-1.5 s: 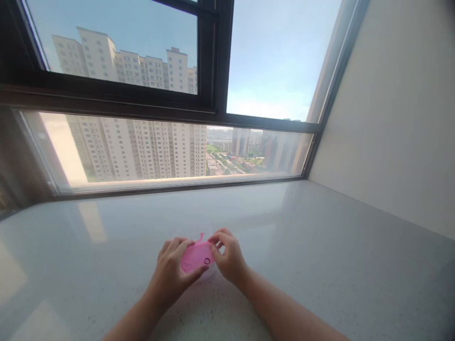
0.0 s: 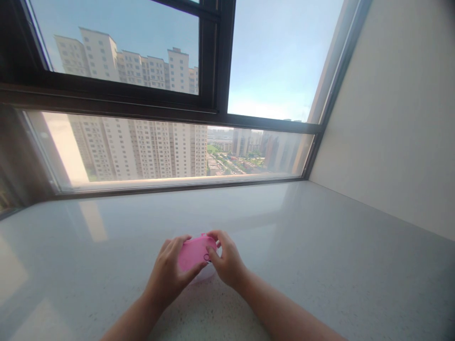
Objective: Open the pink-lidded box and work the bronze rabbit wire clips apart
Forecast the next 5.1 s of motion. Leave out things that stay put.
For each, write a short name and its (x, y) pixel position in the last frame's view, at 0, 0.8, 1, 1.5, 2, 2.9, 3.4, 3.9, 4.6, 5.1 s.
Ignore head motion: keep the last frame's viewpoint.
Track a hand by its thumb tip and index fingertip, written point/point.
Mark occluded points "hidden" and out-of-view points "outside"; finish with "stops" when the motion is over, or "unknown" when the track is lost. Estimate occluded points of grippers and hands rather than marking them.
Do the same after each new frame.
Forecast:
left hand: (202, 261)/(191, 240) (200, 260)/(191, 240) (200, 259)/(191, 239) (196, 255)/(191, 241) (192, 251)/(190, 240) stops
right hand: (210, 247)/(207, 237) (213, 242)/(208, 236) (213, 241)/(207, 235) (215, 240)/(209, 233) (215, 241)/(209, 234) (218, 237)/(211, 233) (223, 234)/(216, 232) (218, 240)/(215, 225) (203, 272)/(207, 227) (205, 262)/(207, 226)

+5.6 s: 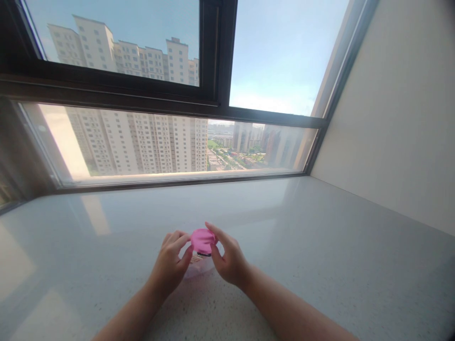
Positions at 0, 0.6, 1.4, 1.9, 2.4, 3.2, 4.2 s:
pink oval lid: (203, 241) (230, 226) (202, 234) stops
clear plastic box with pink handle: (198, 262) (200, 257) (194, 244) (172, 227) (166, 223) (158, 221) (153, 219)
bunch of bronze and black hair clips: (200, 258) (203, 254) (197, 246) (178, 232) (173, 230) (163, 230) (161, 228)
left hand: (193, 245)/(199, 241) (198, 248)/(200, 242) (195, 256)/(202, 251) (176, 237)/(177, 236) (173, 234)/(172, 235) (166, 228)/(169, 226) (156, 225)/(160, 222)
right hand: (213, 246)/(207, 225) (237, 226)/(241, 210) (217, 247)/(210, 240) stops

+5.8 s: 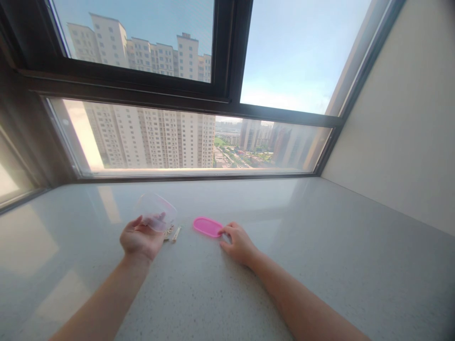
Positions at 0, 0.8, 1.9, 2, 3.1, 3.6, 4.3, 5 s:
pink oval lid: (208, 227) (205, 233) (185, 255) (185, 254) (197, 258) stops
clear plastic box with pink handle: (156, 212) hidden (160, 212) (160, 215) (205, 233) (206, 232) (223, 219) (220, 219)
bunch of bronze and black hair clips: (169, 232) (171, 234) (171, 234) (171, 234) (171, 234) (171, 234) (160, 236) (166, 233)
right hand: (223, 243)/(218, 234) (222, 242)/(218, 239) (212, 260)/(204, 252) (212, 260)/(204, 252) (210, 258)/(233, 206) (210, 254)/(230, 208) (228, 229)/(230, 212) (227, 231)/(226, 214)

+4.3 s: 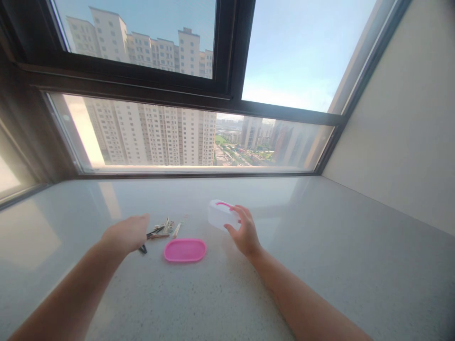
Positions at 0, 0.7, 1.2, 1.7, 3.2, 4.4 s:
pink oval lid: (185, 250) (185, 250) (186, 251) (159, 266) (158, 253) (158, 253)
clear plastic box with pink handle: (224, 216) (221, 216) (220, 216) (220, 214) (195, 205) (195, 203)
left hand: (146, 237)/(148, 230) (160, 226)/(159, 227) (188, 238)/(192, 238) (162, 248)/(166, 256) (148, 240)/(152, 241) (217, 269)/(209, 276)
right hand: (228, 225)/(230, 209) (227, 228)/(227, 210) (228, 227)/(227, 209) (227, 225)/(227, 209) (210, 217)/(213, 195) (217, 229)/(217, 241)

